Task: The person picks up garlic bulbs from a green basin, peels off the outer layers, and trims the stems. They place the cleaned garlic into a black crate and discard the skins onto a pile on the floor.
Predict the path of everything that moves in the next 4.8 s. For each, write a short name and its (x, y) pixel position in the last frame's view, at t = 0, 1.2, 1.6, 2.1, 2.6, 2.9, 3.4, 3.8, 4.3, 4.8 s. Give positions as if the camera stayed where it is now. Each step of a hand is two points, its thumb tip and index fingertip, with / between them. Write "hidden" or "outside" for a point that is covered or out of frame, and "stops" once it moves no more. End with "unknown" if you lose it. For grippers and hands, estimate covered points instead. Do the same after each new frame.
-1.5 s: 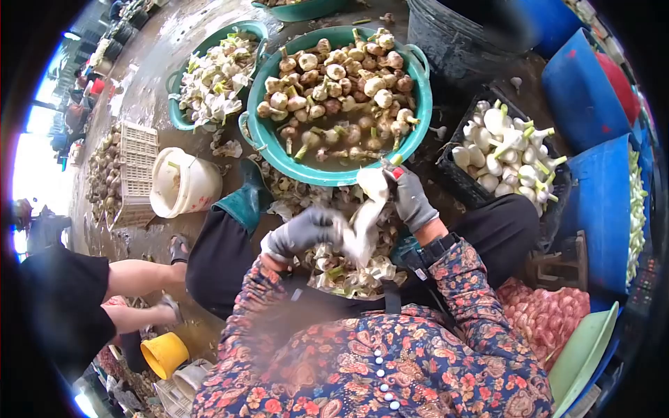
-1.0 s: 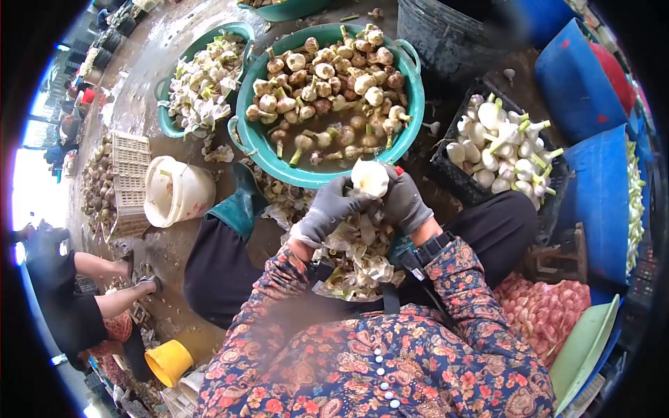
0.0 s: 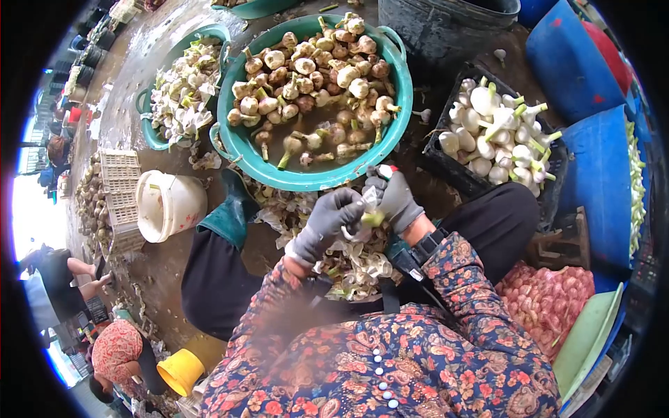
small red-handled knife: (392, 169) (357, 202) (477, 146) (369, 174) (368, 186) (373, 185) (363, 186) (362, 203) (379, 175) (376, 179)
garlic bulb: (372, 205) (338, 192) (457, 144) (480, 164) stops
garlic bulb: (292, 145) (292, 145) (292, 145) (351, 177) (348, 190) (341, 185) (354, 197) (345, 193) (358, 181) (356, 190)
left hand: (361, 202)/(362, 208) (339, 197)/(342, 209) (325, 173)/(314, 159) (368, 186)/(358, 163) (360, 206)/(348, 179) (354, 201)/(347, 182) (349, 213)/(351, 191) (327, 191)/(337, 190) (320, 225)/(330, 222) (299, 174)/(287, 149)
right hand: (382, 166)/(378, 172) (353, 195)/(357, 188) (472, 129)/(484, 130) (363, 161)/(369, 174) (362, 175)/(362, 189) (362, 172)/(351, 184) (351, 179)/(355, 200) (347, 197)/(341, 183) (371, 162)/(369, 176) (369, 168)/(363, 184)

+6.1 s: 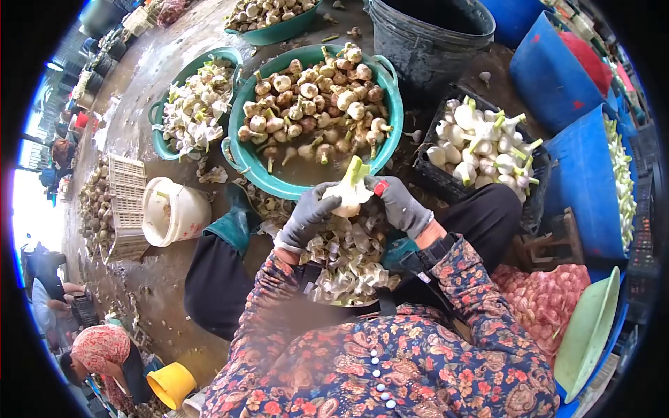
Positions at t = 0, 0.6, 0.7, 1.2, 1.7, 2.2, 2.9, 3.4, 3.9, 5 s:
small red-handled knife: (378, 188) (376, 189) (378, 186) (381, 179) (371, 180) (390, 175) (434, 144) (360, 184) (370, 186) (386, 173)
large garlic bulb: (348, 196) (358, 198) (351, 198) (357, 187) (360, 198) (369, 185) (502, 110) (456, 111) stops
garlic bulb: hidden hidden hidden (313, 159) (313, 159) (313, 159) (313, 164) (347, 188) (353, 194) (365, 180)
left hand: (351, 205)/(345, 186) (340, 194)/(344, 192) (330, 192)/(340, 190) (318, 222)/(327, 220) (354, 205)/(347, 189) (339, 217)/(334, 211) (320, 163)/(298, 154) (359, 200)/(347, 173) (363, 212)/(345, 178) (336, 263)/(338, 256)
right hand: (368, 172)/(358, 188) (359, 185)/(352, 176) (364, 185)/(355, 167) (371, 169)/(369, 169) (363, 171)/(365, 174) (369, 178)/(361, 176) (436, 129)/(392, 131) (351, 172)/(361, 185) (350, 204)/(347, 179) (380, 163)/(369, 172)

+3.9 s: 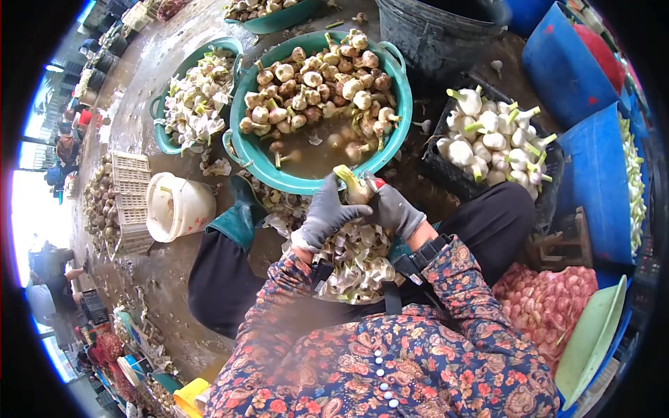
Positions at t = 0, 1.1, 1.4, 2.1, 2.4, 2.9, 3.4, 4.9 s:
small red-handled knife: (376, 184) (393, 168) (423, 154) (378, 171) (382, 177) (385, 175) (373, 197) (375, 181)
garlic bulb: (359, 191) (372, 175) (399, 151) hidden hidden hidden hidden hidden
garlic bulb: hidden (352, 152) (352, 152) (357, 173) (353, 181) (359, 177) (357, 189) (350, 186)
left hand: (368, 210)/(351, 173) (341, 262)/(343, 254) (338, 188)/(324, 180) (368, 182)/(354, 158) (358, 183)/(351, 169) (353, 188)/(354, 170) (342, 181)/(346, 180) (354, 203)/(343, 164)
right hand: (355, 203)/(352, 175) (387, 157)/(376, 167) (420, 137)/(397, 141) (370, 157)/(374, 172) (374, 168)/(367, 179) (375, 163)/(358, 176) (356, 193)/(352, 177) (366, 170)/(348, 180)

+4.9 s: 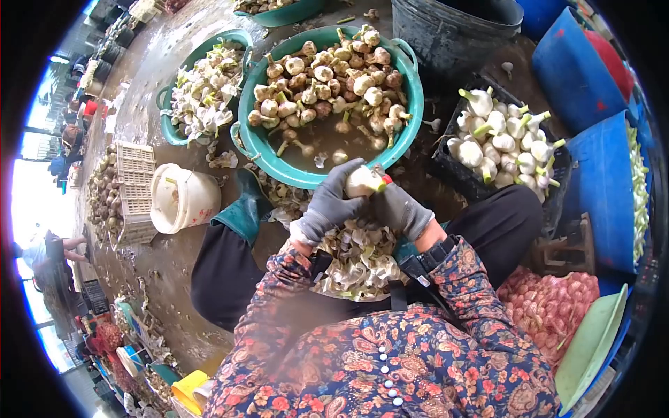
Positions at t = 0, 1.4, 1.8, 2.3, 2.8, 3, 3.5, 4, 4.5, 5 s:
small red-handled knife: (386, 179) (375, 195) (380, 182) (408, 170) (455, 141) (393, 164) (393, 174) (385, 180) (371, 199) (395, 172)
garlic bulb: (361, 183) (355, 184) (360, 192) (392, 172) (525, 130) hidden hidden hidden hidden hidden
small garlic bulb: (340, 157) (340, 157) (340, 157) (340, 157) (349, 153) (361, 152) (363, 165) (374, 192) (361, 184) (375, 175)
left hand: (364, 200)/(354, 160) (332, 176)/(345, 170) (326, 185)/(335, 174) (344, 235)/(348, 230) (357, 165)/(350, 144) (370, 166)/(365, 153) (368, 174)/(362, 160) (370, 198)/(372, 183) (339, 173)/(345, 173) (360, 203)/(354, 201)
right hand: (378, 167)/(359, 176) (361, 192)/(356, 164) (366, 178)/(364, 170) (398, 165)/(386, 165) (449, 123)/(413, 125) (386, 149)/(384, 161) (385, 159)/(373, 171) (375, 166)/(369, 195) (357, 195)/(358, 174) (385, 163)/(371, 170)

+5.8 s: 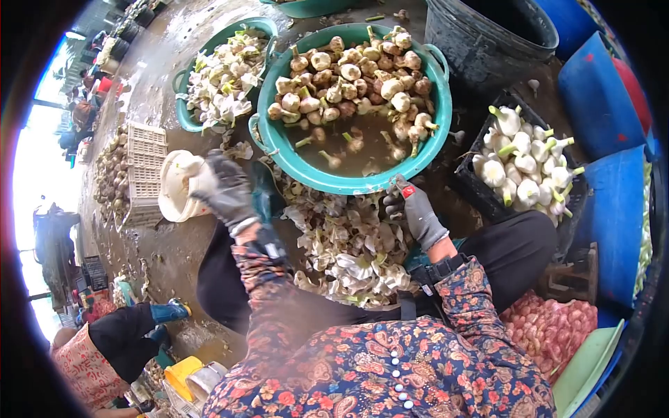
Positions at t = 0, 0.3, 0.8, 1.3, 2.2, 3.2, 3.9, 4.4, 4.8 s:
small red-handled knife: (407, 191) (399, 188) (394, 190) (410, 194) (392, 208) (485, 142) (420, 204) (404, 209) (397, 227)
small garlic bulb: (332, 162) (333, 160) (382, 192) (390, 196) (376, 191) (450, 95) hidden hidden hidden
small garlic bulb: (354, 144) (354, 144) (354, 144) (354, 144) (354, 144) (377, 157) (392, 206) (390, 212) (387, 203)
left hand: (205, 176)/(219, 154) (333, 153)/(320, 157) (385, 196)/(379, 184) (391, 202)/(383, 188) (359, 184)/(366, 181) (381, 161)/(378, 151) (400, 222)/(389, 190) (388, 209)/(388, 204) (362, 191)/(372, 189)
right hand: (400, 176)/(392, 192) (394, 171)/(383, 186) (387, 179)/(393, 184) (398, 184)/(382, 193) (389, 196)/(386, 182) (472, 124)/(451, 123) (412, 189)/(403, 196) (396, 197)/(394, 216) (396, 216)/(393, 193)

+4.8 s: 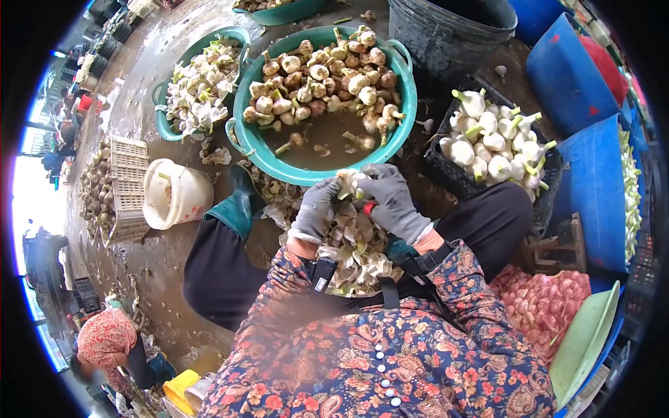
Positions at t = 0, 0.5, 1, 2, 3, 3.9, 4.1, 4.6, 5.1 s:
small red-handled knife: (369, 208) (402, 171) (398, 175) (374, 163) (388, 189) (381, 209) (371, 212) (391, 177) (378, 189)
small garlic bulb: (356, 185) (382, 174) (376, 170) hidden hidden hidden hidden hidden hidden
long-stemmed garlic bulb: (367, 142) (367, 142) (367, 142) (365, 173) (364, 191) (359, 197) (356, 190) (368, 175) (360, 189)
left hand: (334, 178)/(343, 176) (337, 236)/(336, 230) (355, 171)/(348, 175) (375, 178)/(363, 157) (372, 209)/(356, 182) (346, 199)/(355, 197) (343, 200)/(350, 192) (351, 251)/(340, 245) (362, 190)/(362, 178)
right hand: (367, 198)/(362, 176) (395, 160)/(388, 170) (395, 162)/(384, 171) (365, 151)/(380, 163) (374, 181)/(360, 189) (367, 214)/(353, 180) (371, 208)/(356, 175) (386, 166)/(373, 165) (368, 176)/(367, 184)

